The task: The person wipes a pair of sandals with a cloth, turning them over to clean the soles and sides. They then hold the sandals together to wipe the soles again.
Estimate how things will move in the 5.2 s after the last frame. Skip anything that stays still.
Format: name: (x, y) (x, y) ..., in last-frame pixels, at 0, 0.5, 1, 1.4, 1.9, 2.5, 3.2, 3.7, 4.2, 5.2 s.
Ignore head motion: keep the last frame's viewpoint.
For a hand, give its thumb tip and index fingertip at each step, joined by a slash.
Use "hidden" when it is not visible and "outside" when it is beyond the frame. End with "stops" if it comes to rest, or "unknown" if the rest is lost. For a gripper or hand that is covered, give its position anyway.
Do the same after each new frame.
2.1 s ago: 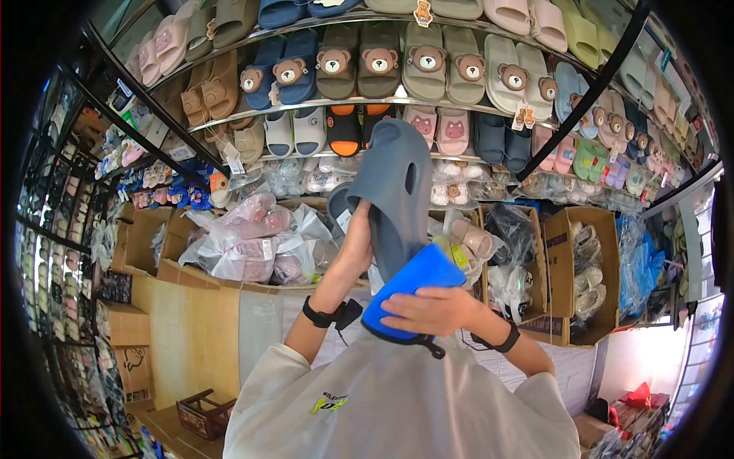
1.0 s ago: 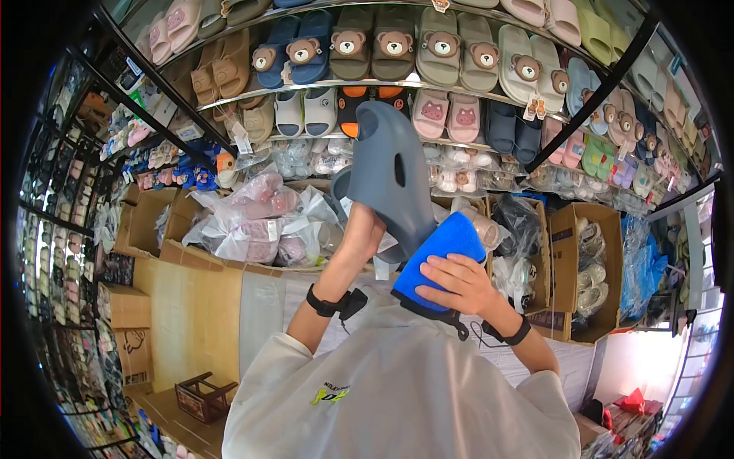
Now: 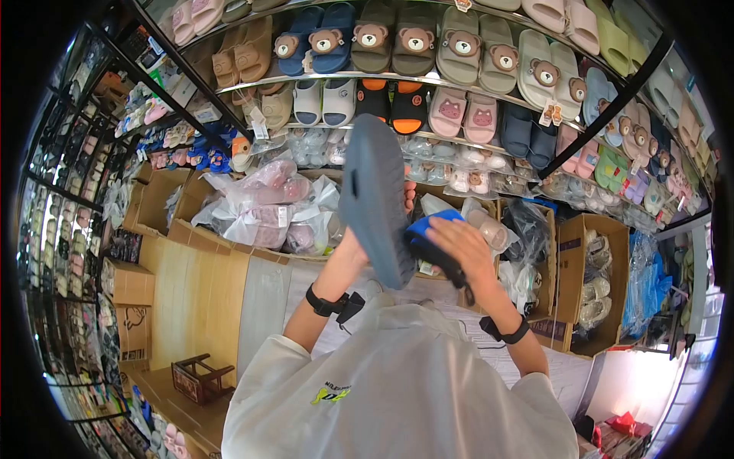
pair of gray-blue slide sandals: (375, 201) (406, 214) (393, 211) (431, 256) (409, 288) (360, 306) (328, 316) (326, 324) (335, 340) (275, 331)
blue cloth with black trim: (436, 241) (455, 250) (439, 300) (487, 285) (452, 293) (410, 326) (398, 329) (402, 337) (386, 364) (332, 351)
left hand: (381, 180)/(404, 174) (402, 213)/(382, 198) (394, 210)/(367, 196) (421, 259)/(404, 229) (407, 289)/(402, 254) (335, 331)/(348, 324) (307, 327)/(287, 309) (296, 334)/(285, 325) (303, 343)/(323, 324) (286, 343)/(269, 331)
right hand: (431, 266)/(430, 230) (445, 267)/(432, 242) (444, 310)/(434, 289) (495, 271)/(472, 232) (454, 270)/(445, 266) (412, 303)/(406, 286) (403, 308)/(395, 281) (410, 326)/(402, 299) (389, 359)/(388, 329) (323, 335)/(325, 319)

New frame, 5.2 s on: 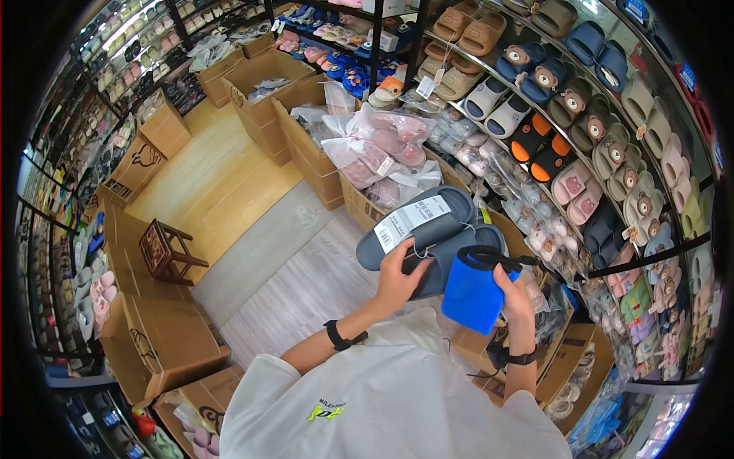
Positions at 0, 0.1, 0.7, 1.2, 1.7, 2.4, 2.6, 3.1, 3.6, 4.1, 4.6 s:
pair of gray-blue slide sandals: (427, 241) (424, 242) (402, 231) (410, 232) (415, 231) (445, 240) (433, 233) (499, 235) (538, 223) (557, 230) (528, 181)
blue cloth with black trim: (477, 289) (472, 291) (461, 274) (461, 274) (462, 278) (485, 302) (523, 309) (565, 250) (587, 242) (614, 224) (552, 231)
left hand: (431, 259)/(417, 238) (422, 254)/(413, 238) (407, 254)/(411, 245) (408, 261)/(416, 245) (412, 265)/(417, 241) (426, 258)/(427, 249) (427, 232)/(434, 223) (491, 231)/(509, 235) (534, 226)/(544, 232) (560, 227)/(562, 223) (526, 198)/(528, 190)
right hand: (494, 267)/(483, 258) (486, 271)/(473, 262) (483, 237)/(468, 242) (483, 237)/(461, 245) (484, 243)/(466, 246) (506, 280)/(495, 268) (562, 292)/(545, 278) (562, 250)/(574, 238) (577, 251)/(584, 235) (607, 234)/(609, 214) (547, 250)/(544, 238)

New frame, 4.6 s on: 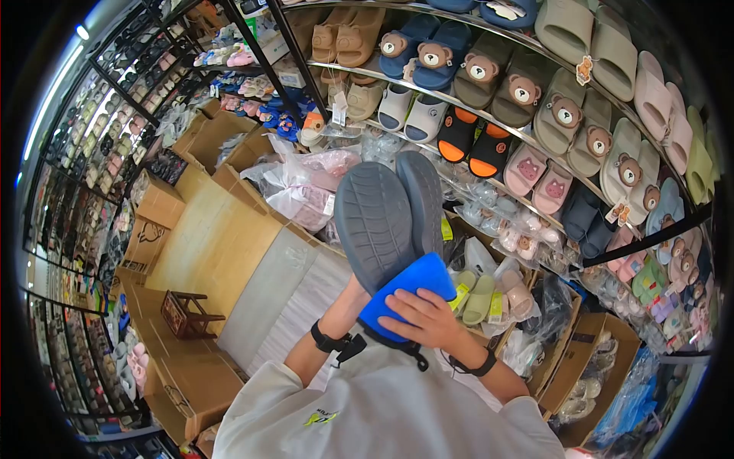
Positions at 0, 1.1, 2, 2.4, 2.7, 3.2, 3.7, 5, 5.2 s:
pair of gray-blue slide sandals: (390, 227) (334, 194) (310, 157) (329, 162) (312, 160) (293, 122) (287, 129) (290, 140) (286, 142)
blue cloth with black trim: (407, 298) (310, 245) (308, 191) (328, 168) (308, 108) (264, 160) (279, 99) (282, 101) (257, 105)
left hand: (383, 253)/(397, 236) (325, 202)/(348, 200) (299, 166)/(315, 157) (309, 165)/(331, 160) (304, 146)/(327, 144) (284, 122)/(302, 118) (284, 124)/(302, 122) (285, 139)/(304, 138) (283, 136)/(302, 134)
right hand: (402, 322)/(380, 316) (302, 260)/(289, 244) (300, 215)/(292, 199) (308, 187)/(316, 160) (295, 119)/(314, 92) (259, 174)/(246, 164) (278, 109)/(272, 93) (266, 107)/(298, 85) (241, 122)/(260, 96)

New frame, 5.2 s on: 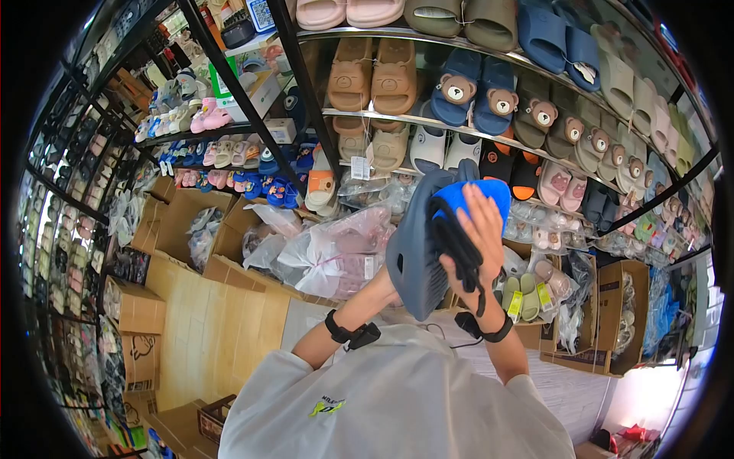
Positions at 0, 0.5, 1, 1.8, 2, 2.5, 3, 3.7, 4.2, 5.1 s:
pair of gray-blue slide sandals: (422, 243) (395, 212) (425, 248) (386, 224) (386, 233) (412, 247) (388, 215) (413, 239) (411, 231) (416, 244)
blue cloth with black trim: (467, 225) (418, 287) (482, 222) (405, 269) (432, 240) (458, 203) (402, 269) (480, 220) (461, 240) (486, 231)
left hand: (421, 238)/(437, 228) (377, 216)/(397, 204) (426, 244)/(445, 235) (371, 252)/(390, 248) (373, 241)/(393, 238) (405, 236)/(428, 227) (367, 252)/(388, 245) (403, 233)/(425, 226) (399, 231)/(420, 223) (407, 241)/(427, 233)
right hand: (432, 252)/(452, 205) (415, 309)/(397, 305) (469, 228)/(472, 207) (402, 293)/(381, 286) (427, 259)/(410, 247) (434, 211)/(454, 173) (398, 293)/(376, 282) (463, 223)/(477, 192) (436, 254)/(440, 224) (465, 245)/(472, 225)

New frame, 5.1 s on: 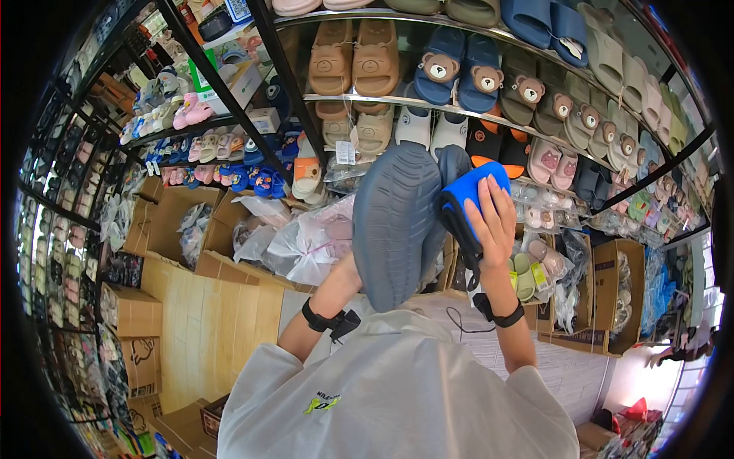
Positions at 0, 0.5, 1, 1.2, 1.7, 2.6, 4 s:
pair of gray-blue slide sandals: (401, 224) (400, 202) (402, 224) (401, 220) (400, 219) (391, 204) (423, 243)
blue cloth with black trim: (474, 207) (410, 269) (478, 206) (450, 223) (427, 247) (405, 275) (463, 258)
left hand: (393, 221)/(413, 212) (390, 228)/(413, 222) (396, 218)/(414, 210) (395, 221)/(415, 213) (383, 237)/(405, 230) (382, 224)/(409, 223) (412, 249)/(432, 243)
right hand: (452, 223)/(459, 200) (404, 293)/(381, 289) (466, 214)/(461, 189) (436, 240)/(423, 220) (420, 273)/(399, 268) (404, 298)/(380, 299) (436, 286)/(450, 258)

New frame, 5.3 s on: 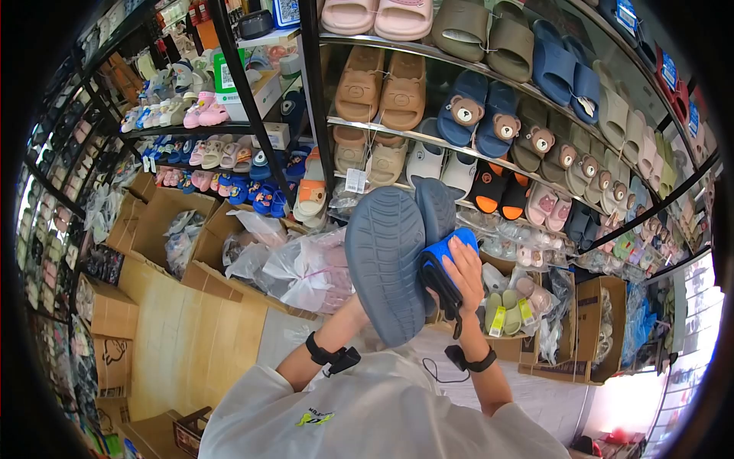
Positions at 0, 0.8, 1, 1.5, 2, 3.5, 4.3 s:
pair of gray-blue slide sandals: (397, 258) (363, 260) (358, 265) (363, 251) (364, 267) (373, 261) (368, 256)
blue cloth with black trim: (447, 267) (372, 272) (384, 249) (343, 321) (389, 284) (372, 296) (352, 318)
left hand: (378, 258)/(405, 255) (354, 268)/(380, 269) (358, 264)/(384, 264) (342, 288)/(366, 290) (356, 270)/(380, 272) (360, 277)/(382, 279) (350, 280)/(372, 282)
right hand: (425, 281)/(439, 257) (363, 294)/(339, 282) (373, 269)/(354, 246) (340, 344)/(312, 333) (376, 299)/(362, 273) (362, 318)/(341, 303) (345, 337)/(324, 327)

